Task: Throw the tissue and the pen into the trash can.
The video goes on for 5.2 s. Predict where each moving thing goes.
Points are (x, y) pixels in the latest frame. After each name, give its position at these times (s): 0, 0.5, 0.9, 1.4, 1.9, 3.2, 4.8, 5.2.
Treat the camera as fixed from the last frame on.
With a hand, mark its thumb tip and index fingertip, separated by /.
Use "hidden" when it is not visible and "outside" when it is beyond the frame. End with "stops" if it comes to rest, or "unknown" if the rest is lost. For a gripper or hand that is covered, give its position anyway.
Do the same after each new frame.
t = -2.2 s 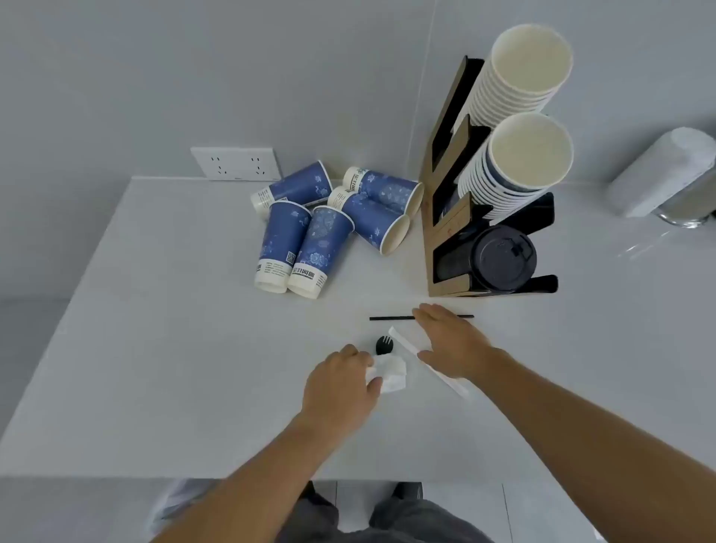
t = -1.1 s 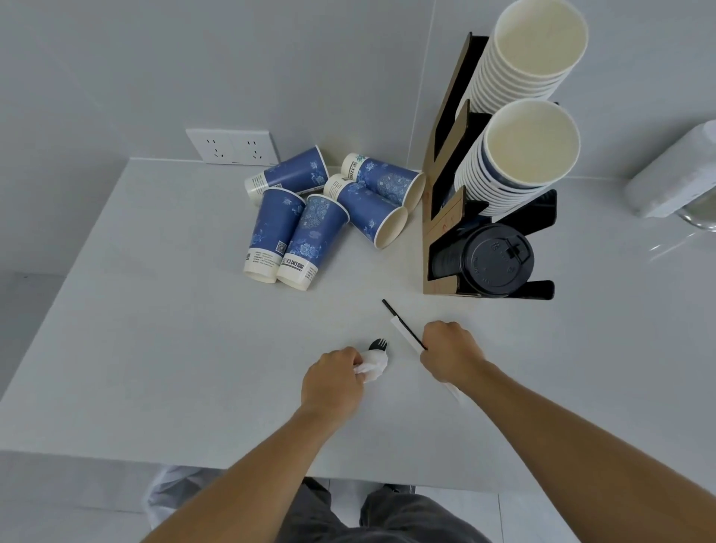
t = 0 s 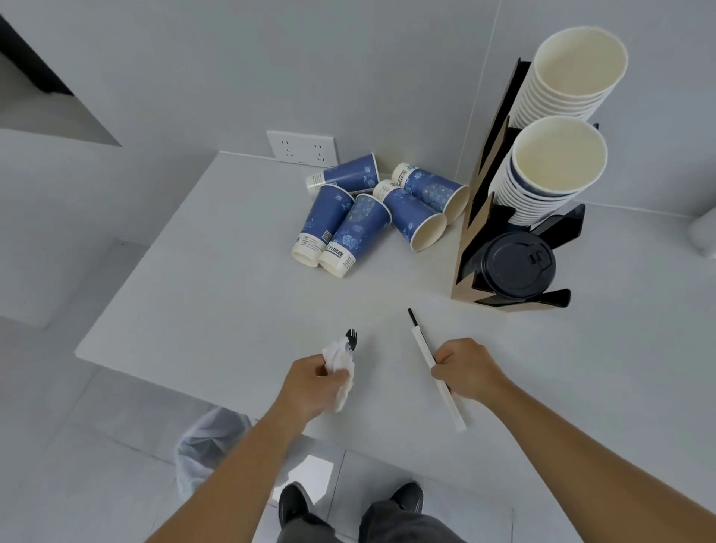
white tissue with black plastic fork: (340, 365) (252, 391) (163, 454) (117, 537) (166, 536) (247, 480) (251, 451) (251, 451)
thin black pen-like straw with white wrapper: (436, 371) (321, 371) (195, 421) (123, 464) (167, 464) (247, 455) (253, 460) (253, 460)
left hand: (343, 377)/(345, 384) (219, 417)/(225, 413) (79, 500)/(82, 492) outside outside (208, 486)/(200, 492) (196, 485)/(202, 484) (146, 508)/(154, 505)
right hand: (438, 373)/(434, 371) (321, 375)/(312, 369) (185, 428)/(175, 422) (108, 472)/(99, 468) (152, 469)/(139, 465) (239, 456)/(233, 459) (227, 453)/(228, 454) (205, 448)/(208, 450)

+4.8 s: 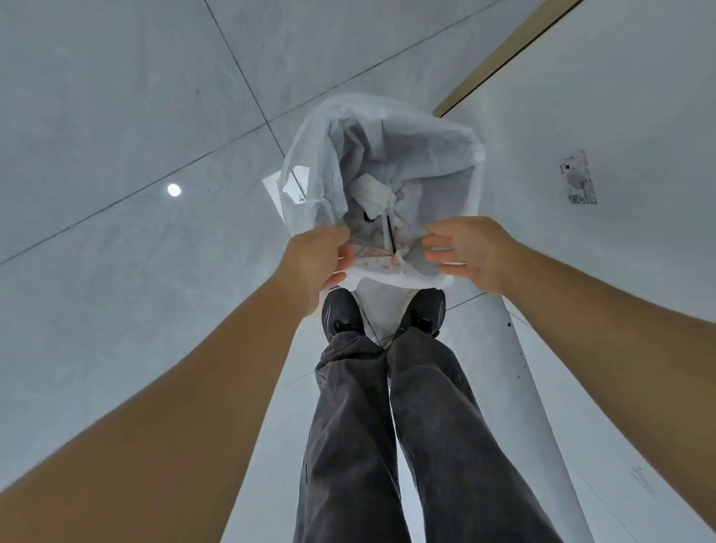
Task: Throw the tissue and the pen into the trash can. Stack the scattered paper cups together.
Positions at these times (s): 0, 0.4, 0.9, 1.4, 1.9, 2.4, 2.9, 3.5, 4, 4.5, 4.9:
left hand: (347, 232)/(352, 236) (296, 245)/(307, 247) (246, 478)/(314, 421) unknown
right hand: (423, 231)/(423, 234) (481, 239)/(474, 244) unknown

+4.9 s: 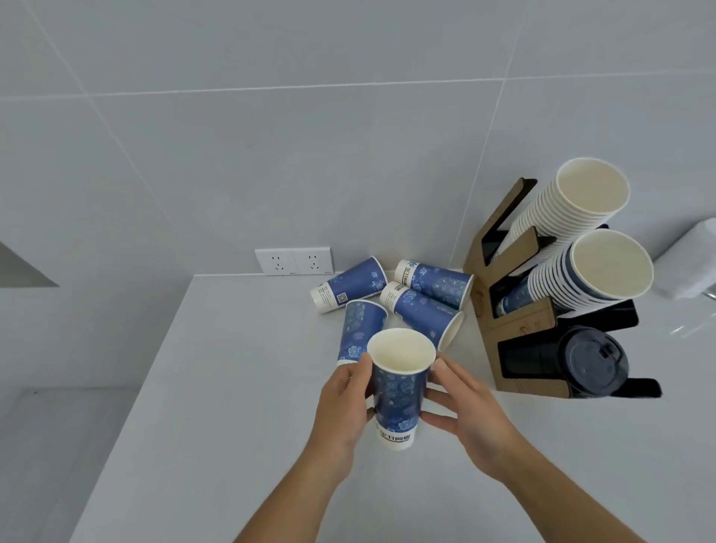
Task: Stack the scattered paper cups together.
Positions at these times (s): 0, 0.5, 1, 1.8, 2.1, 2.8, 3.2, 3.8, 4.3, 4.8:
blue paper cup: (399, 389) (412, 428) (413, 442) (415, 452) stops
blue paper cup: (360, 331) (360, 331) (360, 331) (360, 331) (360, 331) (360, 331) (358, 350) (354, 327) (374, 308) (414, 352)
left hand: (363, 352)/(374, 358) (377, 419)/(390, 410) (379, 443)/(387, 430) (346, 425)/(355, 419) (321, 392)/(330, 390) (336, 330)/(338, 330) (344, 336)/(341, 329) (339, 317)/(334, 296) (352, 314)/(339, 272) (389, 384)/(374, 330)
right hand: (433, 360)/(423, 346) (444, 422)/(433, 403) (446, 442)/(430, 429) (467, 405)/(450, 396) (431, 360)/(422, 357) (377, 335)/(381, 334) (365, 338)/(371, 331) (365, 314)/(371, 300) (391, 300)/(399, 265) (494, 325)/(448, 317)

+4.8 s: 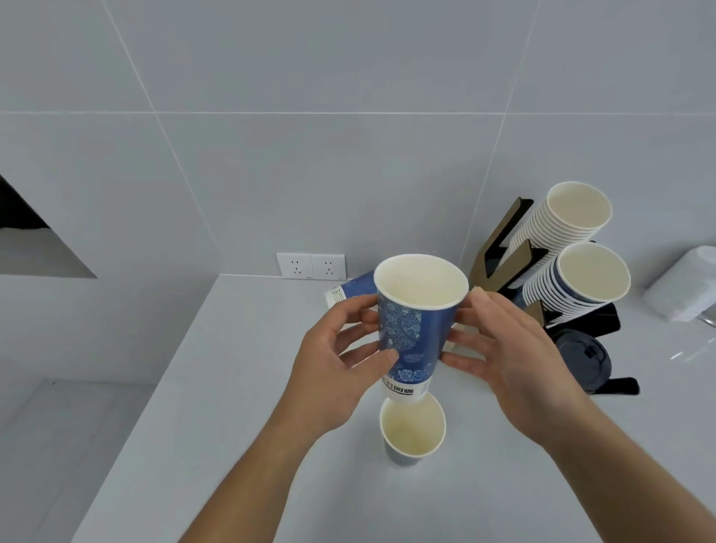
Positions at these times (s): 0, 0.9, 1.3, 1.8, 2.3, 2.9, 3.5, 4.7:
blue paper cup: (415, 327) (415, 409) (411, 419) (408, 421) (408, 436) stops
blue paper cup: (428, 322) (428, 322) (428, 322) (428, 322) (428, 322) (433, 320) (434, 328) (442, 315)
left hand: (393, 351)/(383, 303) (384, 399)/(394, 392) (382, 418)/(392, 401) (380, 420)/(389, 405) (369, 375)/(374, 368) (423, 309)/(428, 298) (424, 322)/(441, 301) (450, 335)/(435, 290)
right hand: (478, 296)/(444, 296) (448, 406)/(435, 395) (440, 421)/(432, 400) (440, 423)/(428, 408) (456, 384)/(449, 378) (445, 349)/(434, 357) (440, 350)/(432, 356) (464, 328)/(459, 328)

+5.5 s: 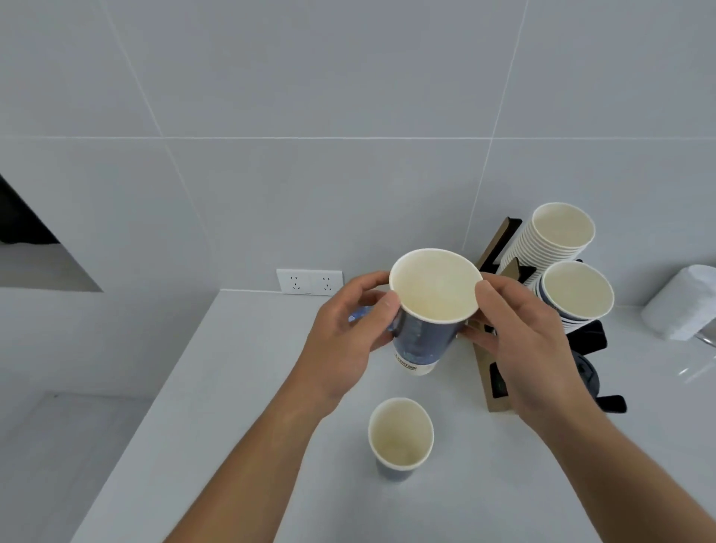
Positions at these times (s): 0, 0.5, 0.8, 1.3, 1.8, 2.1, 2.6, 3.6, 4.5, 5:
blue paper cup: (430, 310) (405, 383) (403, 407) (398, 429) (399, 428) (398, 447) stops
blue paper cup: (358, 315) (358, 315) (358, 315) (358, 315) (358, 315) (358, 315) (358, 315) (365, 309) (370, 285) (383, 266)
left hand: (394, 299)/(403, 277) (371, 371)/(375, 354) (372, 402)/(375, 383) (373, 439)/(376, 413) (373, 436)/(377, 414) (355, 418)/(359, 403) (327, 346)/(328, 341) (349, 328)/(352, 300) (365, 319)/(353, 279) (345, 251)/(364, 252)
right hand: (481, 282)/(463, 275) (444, 360)/(427, 350) (441, 390)/(424, 381) (427, 429)/(411, 411) (426, 427)/(414, 409) (434, 409)/(425, 395) (419, 344)/(413, 341) (388, 305)/(388, 309) (402, 268)/(398, 270) (423, 234)/(412, 226)

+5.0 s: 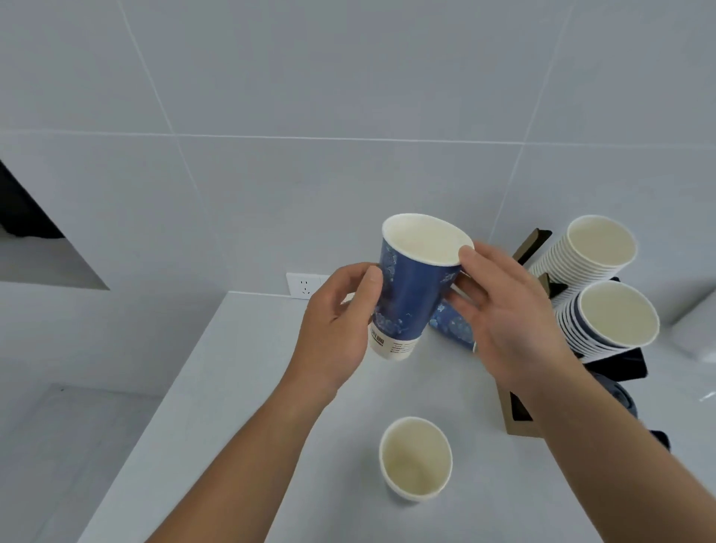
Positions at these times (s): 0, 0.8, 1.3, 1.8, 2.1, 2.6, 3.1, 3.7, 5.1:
blue paper cup: (413, 286) (430, 392) (417, 438) (415, 457) stops
blue paper cup: (451, 324) (451, 324) (451, 324) (451, 324) (451, 324) (451, 324) (451, 324) (462, 320) (424, 288)
left hand: (372, 270)/(393, 271) (378, 364)/(397, 367) (381, 426)/(389, 410) (388, 468)/(398, 442) (386, 466)/(393, 438) (378, 423)/(379, 408) (410, 328)/(408, 320) (449, 315)/(459, 302) (419, 303)/(412, 264)
right hand: (458, 252)/(446, 242) (476, 372)/(466, 341) (458, 422)/(442, 411) (449, 456)/(438, 440) (448, 454)/(436, 437) (461, 413)/(453, 401) (453, 347)/(444, 349) (473, 342)/(462, 346) (460, 292)/(452, 290)

